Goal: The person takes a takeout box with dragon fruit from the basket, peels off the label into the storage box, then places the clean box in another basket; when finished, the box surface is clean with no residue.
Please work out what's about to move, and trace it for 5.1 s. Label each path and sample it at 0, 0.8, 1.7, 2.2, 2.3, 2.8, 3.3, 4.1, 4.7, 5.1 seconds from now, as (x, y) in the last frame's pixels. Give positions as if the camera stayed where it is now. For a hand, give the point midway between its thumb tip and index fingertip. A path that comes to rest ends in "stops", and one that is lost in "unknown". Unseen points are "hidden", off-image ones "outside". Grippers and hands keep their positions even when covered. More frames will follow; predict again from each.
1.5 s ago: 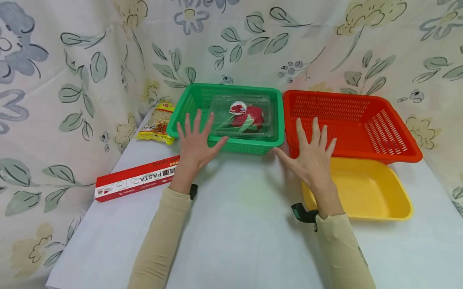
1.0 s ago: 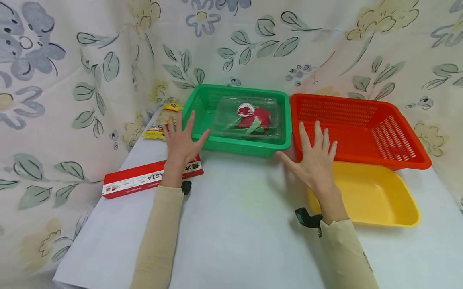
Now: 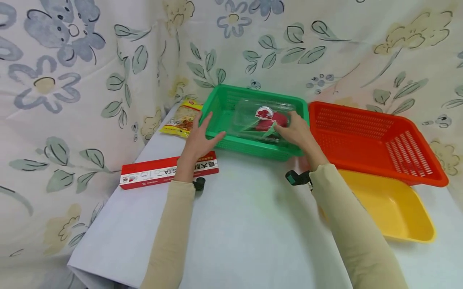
clear takeout box with dragon fruit: (265, 120) (254, 118) (257, 115) (279, 114) (284, 118) (291, 162) (282, 189) (278, 189) stops
round red and white label sticker: (264, 113) (253, 110) (255, 104) (279, 100) (285, 105) (291, 150) (279, 177) (276, 181) stops
right hand: (283, 118) (279, 120) (289, 105) (322, 105) (329, 110) (342, 157) (326, 186) (310, 193) (302, 191) (302, 191)

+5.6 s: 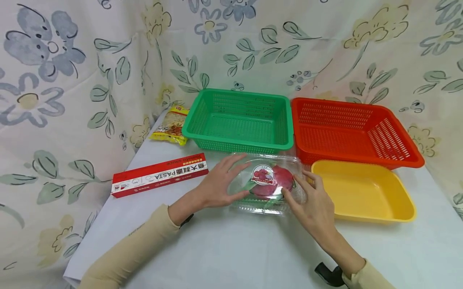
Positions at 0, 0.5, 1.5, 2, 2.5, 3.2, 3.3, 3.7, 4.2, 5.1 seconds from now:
round red and white label sticker: (263, 175) (263, 175) (261, 176) (262, 177) (263, 177) (301, 157) (305, 157) (324, 162) (339, 174) (338, 188)
right hand: (289, 184) (289, 177) (269, 174) (270, 172) (270, 174) (311, 155) (316, 154) (334, 160) (348, 173) (348, 187)

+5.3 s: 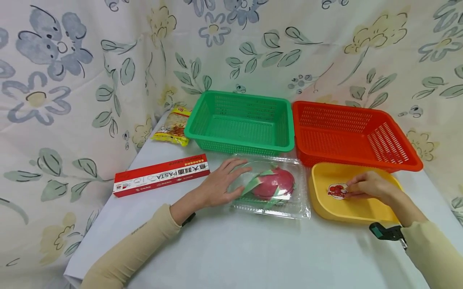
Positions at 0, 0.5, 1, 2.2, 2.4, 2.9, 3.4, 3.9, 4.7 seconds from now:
left hand: (247, 178) (247, 179) (247, 179) (247, 179) (248, 179) (247, 179) (247, 178) (246, 176) (236, 169)
right hand: (347, 190) (342, 191) (341, 190) (326, 184) (325, 183) (325, 189) (330, 181) (358, 161) (375, 155)

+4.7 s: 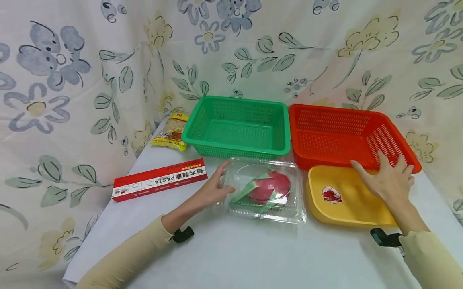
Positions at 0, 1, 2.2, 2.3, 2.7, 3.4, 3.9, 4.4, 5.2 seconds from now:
clear takeout box with dragon fruit: (265, 189) (266, 188) (263, 189) (263, 188) (265, 174) (316, 138) (332, 121) (340, 121) (345, 137)
left hand: (232, 173) (231, 173) (225, 172) (224, 170) (223, 157) (263, 128) (293, 105) (316, 101) (330, 119)
right hand: (371, 157) (380, 163) stops

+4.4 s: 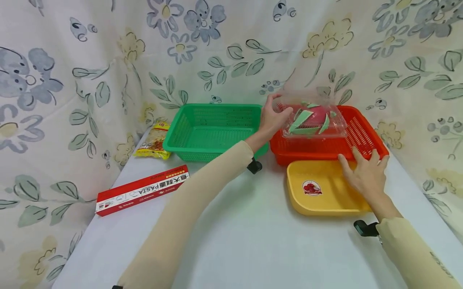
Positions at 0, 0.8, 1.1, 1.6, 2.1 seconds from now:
clear takeout box with dragon fruit: (310, 117) (318, 132) (320, 132) (318, 135) (313, 136)
left hand: (285, 100) (302, 116) (302, 120) (296, 122) (302, 121)

